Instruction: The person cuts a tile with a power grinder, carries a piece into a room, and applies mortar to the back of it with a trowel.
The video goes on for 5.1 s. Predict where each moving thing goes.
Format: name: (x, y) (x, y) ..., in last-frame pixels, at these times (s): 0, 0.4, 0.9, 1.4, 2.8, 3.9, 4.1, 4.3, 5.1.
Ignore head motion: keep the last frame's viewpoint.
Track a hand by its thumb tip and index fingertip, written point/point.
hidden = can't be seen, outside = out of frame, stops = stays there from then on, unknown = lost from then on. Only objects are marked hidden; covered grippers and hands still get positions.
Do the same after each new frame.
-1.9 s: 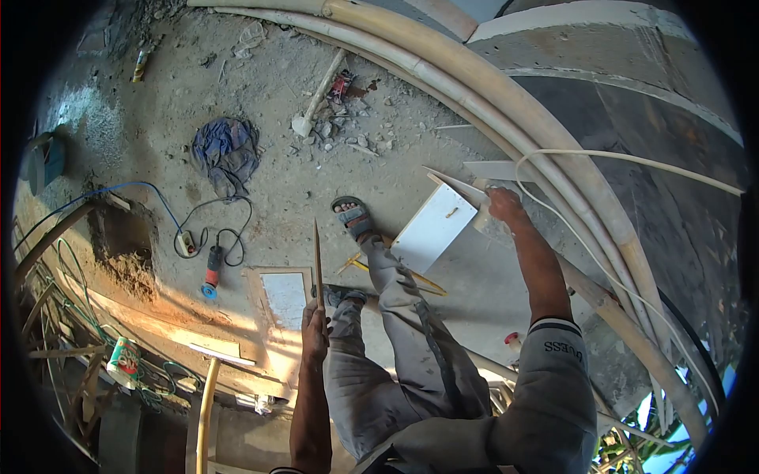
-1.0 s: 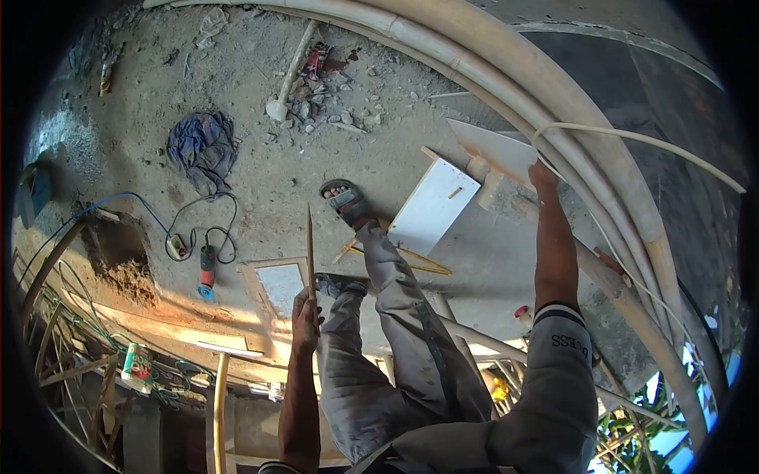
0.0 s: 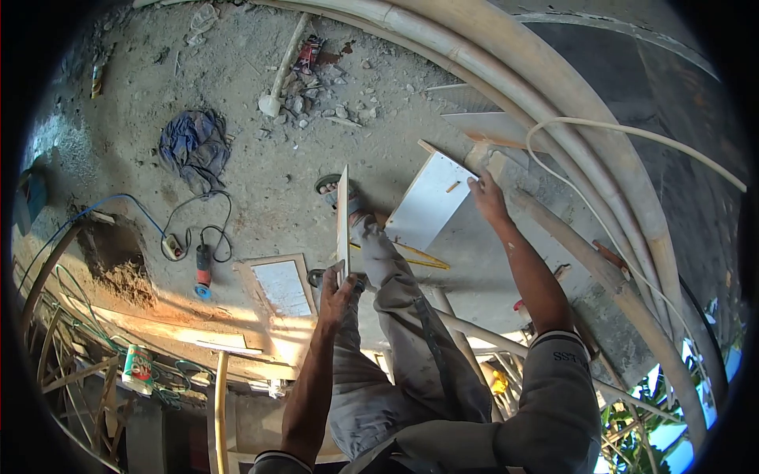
narrow white tile offcut: (343, 222) (396, 205) (475, 151) (477, 137) hidden hidden hidden hidden hidden
large white tile with terracotta back: (281, 288) (281, 288) (281, 288) (281, 288) (273, 302) (284, 316) (284, 335) (277, 346) (248, 471)
left hand: (355, 277)/(347, 267) (422, 279)/(406, 257) (377, 281)/(370, 269) (308, 324)/(303, 320) (363, 336)/(356, 332) (356, 341)/(353, 336) (355, 341)/(352, 337) (354, 353)/(351, 348) (236, 391)/(236, 388)
right hand: (469, 180)/(480, 170) (409, 250)/(417, 230) (511, 181)/(505, 167) (508, 145)/(504, 139) (272, 278)/(262, 275) (278, 290)/(277, 288) (283, 311)/(284, 308) (286, 341)/(289, 334) (339, 472)/(331, 444)

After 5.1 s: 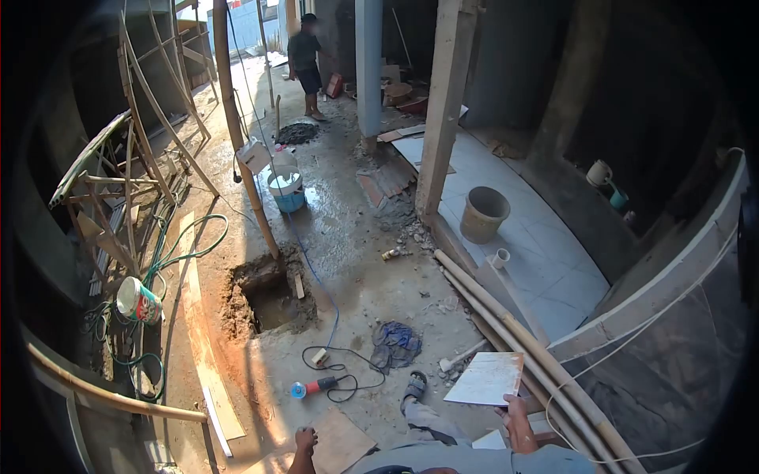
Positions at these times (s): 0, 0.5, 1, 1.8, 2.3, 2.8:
large white tile with terracotta back: (487, 378) (415, 245) (332, 166) (324, 106) (328, 97) (326, 87)
left hand: (312, 431)/(312, 431) (382, 263)/(396, 265) (323, 183)/(329, 173) (308, 125)/(315, 129) (311, 120)/(316, 117) (321, 104)/(327, 100)
right hand: (505, 397)/(503, 394) (467, 282)/(463, 276) (394, 196)/(394, 185) (365, 119)/(365, 121) (355, 109)/(353, 108) (356, 98)/(355, 96)

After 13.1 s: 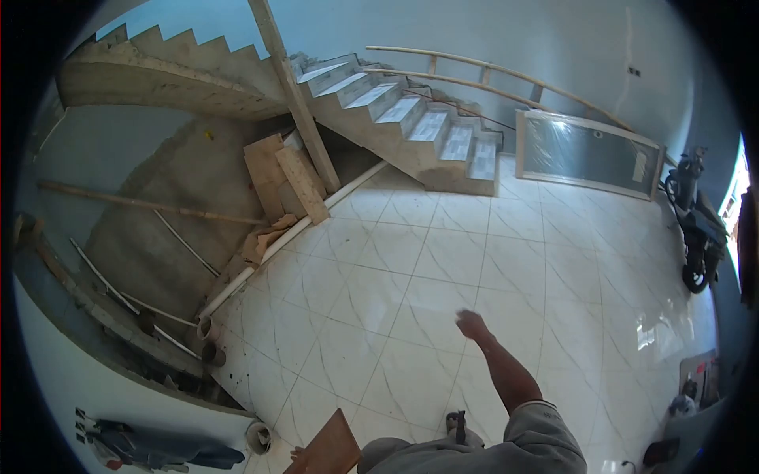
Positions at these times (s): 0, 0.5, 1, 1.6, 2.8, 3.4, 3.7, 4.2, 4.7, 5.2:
large white tile with terracotta back: hidden hidden (245, 383) (201, 347) (155, 345) (145, 387) (140, 384) (134, 384) (142, 393) (146, 401)
right hand: (457, 324)/(457, 319) (431, 366)/(436, 366) (390, 310)/(390, 311) (185, 291)/(177, 295) (147, 306)/(143, 310) (131, 341)/(127, 345) (129, 348)/(126, 353) (127, 358)/(125, 363) (141, 336)/(140, 336) (180, 319)/(183, 319)

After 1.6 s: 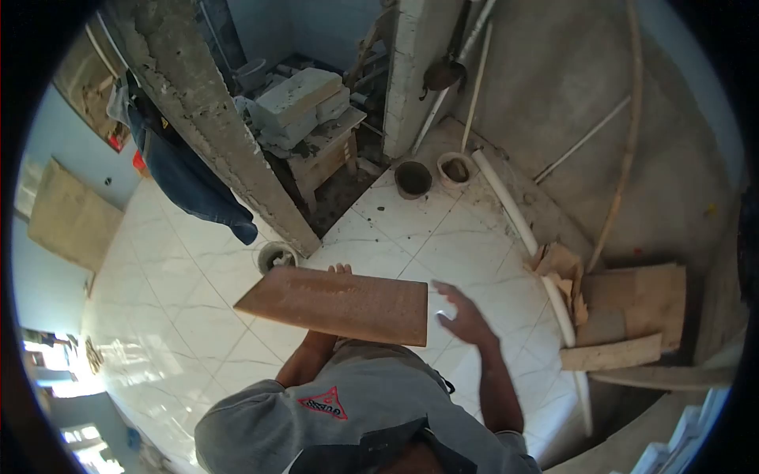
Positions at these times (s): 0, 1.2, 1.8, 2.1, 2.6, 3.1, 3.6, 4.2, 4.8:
large white tile with terracotta back: (338, 305) (371, 134) (306, 101) (308, 92) (304, 79) (306, 86) (304, 91) stops
left hand: (354, 292)/(347, 270) (354, 145)/(357, 127) (326, 119)/(319, 121) (292, 113)/(303, 106) (282, 92)/(291, 92) (300, 89)/(302, 92) (304, 90)/(308, 96) (345, 77)/(348, 81) (327, 74)/(340, 71)
right hand: (443, 314)/(439, 284) (448, 121)/(437, 111) (371, 79)/(360, 73) (358, 75)/(347, 69) (338, 73)/(327, 70) (404, 87)/(405, 83) (437, 184)/(440, 186) (396, 89)/(395, 98) (356, 95)/(353, 93)

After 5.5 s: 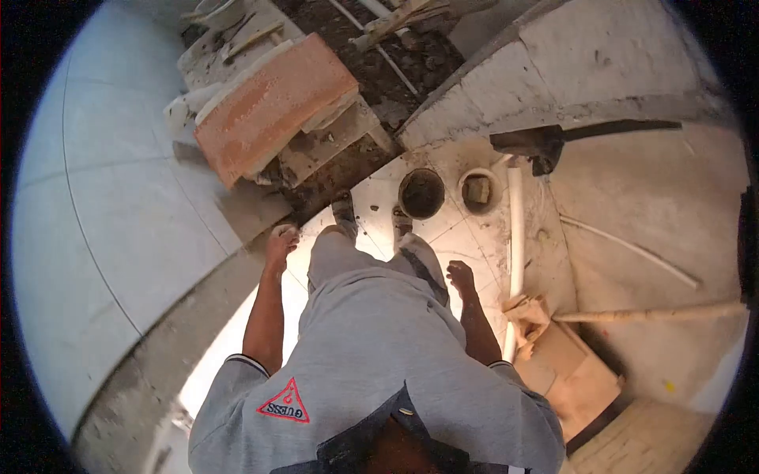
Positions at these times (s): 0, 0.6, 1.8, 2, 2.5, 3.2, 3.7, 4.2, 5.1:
dark mortar bucket: (421, 193) (421, 193) (397, 240) (372, 264) (352, 320) (334, 361) (235, 230) (205, 135) (222, 147)
left hand: (294, 230)/(293, 228) (354, 322)/(355, 323) (359, 283)/(362, 277) (341, 307)/(352, 289) (349, 354)/(351, 350) (318, 397)/(324, 388) (194, 306)/(197, 280) (157, 188)/(168, 168) (158, 195)/(173, 182)
right hand: (448, 266)/(448, 261) (444, 196)/(443, 190) (416, 253)/(408, 242) (391, 310)/(377, 290) (382, 369)/(370, 363) (438, 258)/(440, 255) (403, 163)/(401, 155) (438, 235)/(437, 234) (201, 16)/(197, 14)

